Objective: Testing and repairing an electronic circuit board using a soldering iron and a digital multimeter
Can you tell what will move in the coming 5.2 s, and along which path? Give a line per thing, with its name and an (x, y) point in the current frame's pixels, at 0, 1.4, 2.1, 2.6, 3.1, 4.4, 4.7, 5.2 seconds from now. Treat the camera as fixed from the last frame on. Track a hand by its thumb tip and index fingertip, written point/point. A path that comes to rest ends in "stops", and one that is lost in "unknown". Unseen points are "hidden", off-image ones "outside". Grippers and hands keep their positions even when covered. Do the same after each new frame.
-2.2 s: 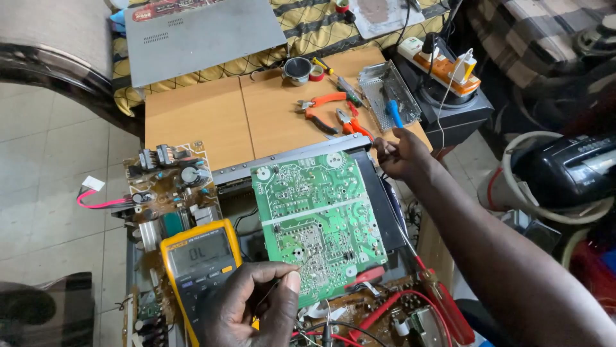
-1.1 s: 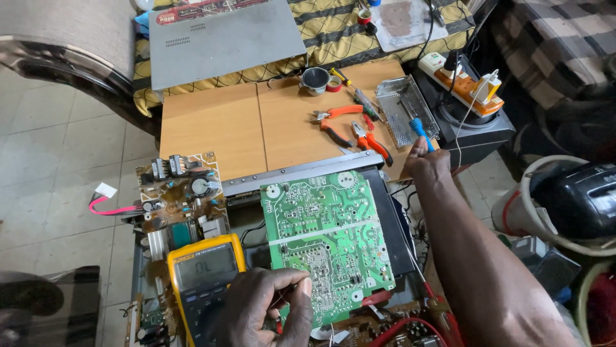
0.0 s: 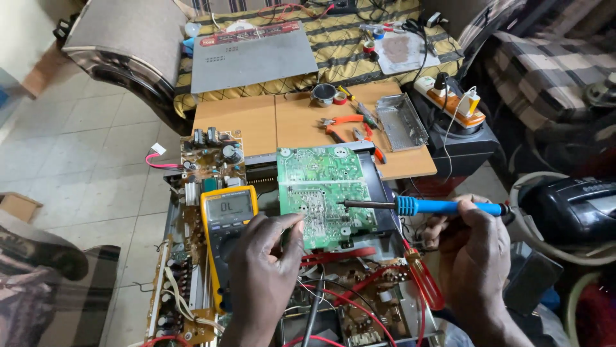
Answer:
blue soldering iron: (416, 206) (419, 199) (419, 206) (439, 201) (417, 202) (393, 210) stops
left hand: (301, 232)/(300, 214) (305, 227)/(301, 233) (300, 238)/(293, 249) (304, 243)/(294, 257) (302, 246)/(293, 259) stops
right hand: (464, 205)/(452, 205) (468, 204)/(449, 196) (457, 204)/(436, 215) (481, 197)/(464, 195) (458, 192)/(447, 193) (432, 194)/(422, 192) stops

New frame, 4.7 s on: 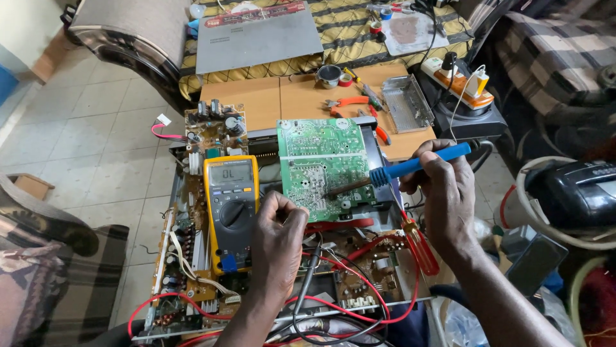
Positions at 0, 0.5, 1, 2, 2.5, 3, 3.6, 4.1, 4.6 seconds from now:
blue soldering iron: (390, 173) (389, 173) (390, 173) (396, 171) (396, 172) (396, 161) (402, 142) (364, 138) (362, 143)
right hand: (429, 155)/(419, 155) (428, 156)/(418, 155) (429, 156)/(419, 156) (438, 154)/(427, 156) (437, 155)/(424, 155) (440, 144)/(417, 171) (454, 118)/(443, 134) (392, 99)/(388, 105) (392, 108)/(383, 109)

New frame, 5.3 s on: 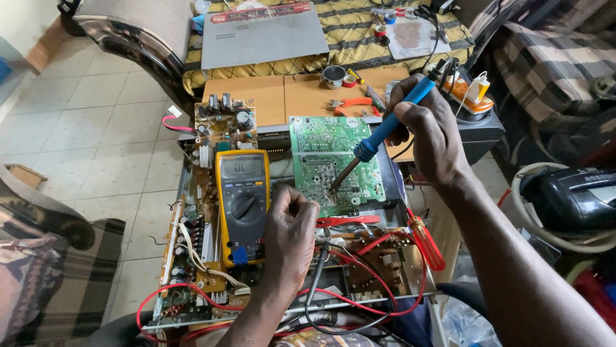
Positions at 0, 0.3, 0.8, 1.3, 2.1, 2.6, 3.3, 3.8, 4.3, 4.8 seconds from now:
blue soldering iron: (372, 143) (371, 143) (372, 142) (372, 143) (396, 138) (391, 141) (384, 145) (395, 140) (387, 144) (387, 144)
right hand: (401, 109)/(393, 111) (398, 108)/(391, 109) (399, 108)/(392, 109) (399, 108)/(394, 110) (430, 101)/(425, 106) (422, 107)/(414, 107) (413, 110)/(406, 114) (426, 106)/(418, 107) (414, 111)/(408, 113) (417, 110)/(410, 113)

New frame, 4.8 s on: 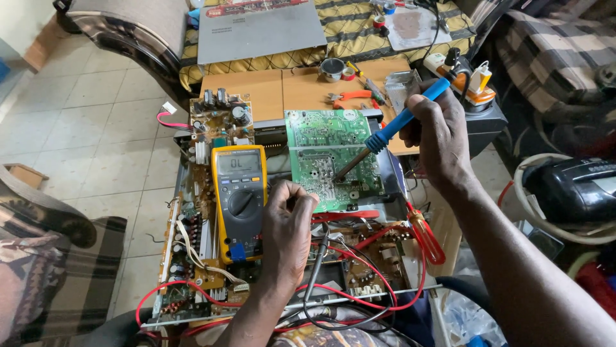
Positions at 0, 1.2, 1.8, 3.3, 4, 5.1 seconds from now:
blue soldering iron: (385, 136) (386, 135) (384, 137) (398, 132) (404, 131) (389, 141)
right hand: (415, 101)/(408, 103) (416, 97)/(407, 101) (412, 101)/(405, 105) (429, 96)/(422, 101) (433, 98)/(426, 101) (416, 106)/(410, 110)

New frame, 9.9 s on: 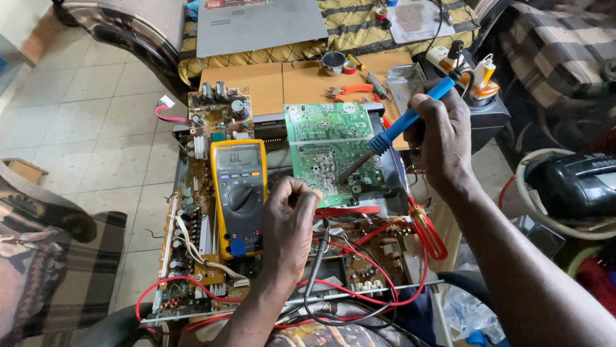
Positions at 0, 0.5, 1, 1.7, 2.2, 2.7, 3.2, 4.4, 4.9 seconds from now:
blue soldering iron: (388, 136) (394, 133) (389, 135) (417, 115) (455, 89) (438, 84) (431, 103) (409, 85) (416, 92)
green circuit board: (335, 153) (335, 154) (334, 154) (335, 154) (335, 152) (333, 146) (332, 154) (333, 167) (334, 168)
left hand: (318, 194)/(312, 201) (316, 191)/(311, 202) (312, 191)/(305, 203) (307, 190)/(303, 200) (305, 189)/(300, 204) (305, 185)/(297, 201) (306, 200)/(298, 210) (309, 214)/(299, 223) (309, 215)/(300, 223)
right hand: (415, 99)/(410, 103) (423, 97)/(418, 100) (417, 100)/(412, 103) (457, 84)/(449, 93) (494, 98)/(475, 95) (476, 102)/(462, 102) (461, 123)/(444, 121) (427, 103)/(410, 100) (428, 108)/(413, 105)

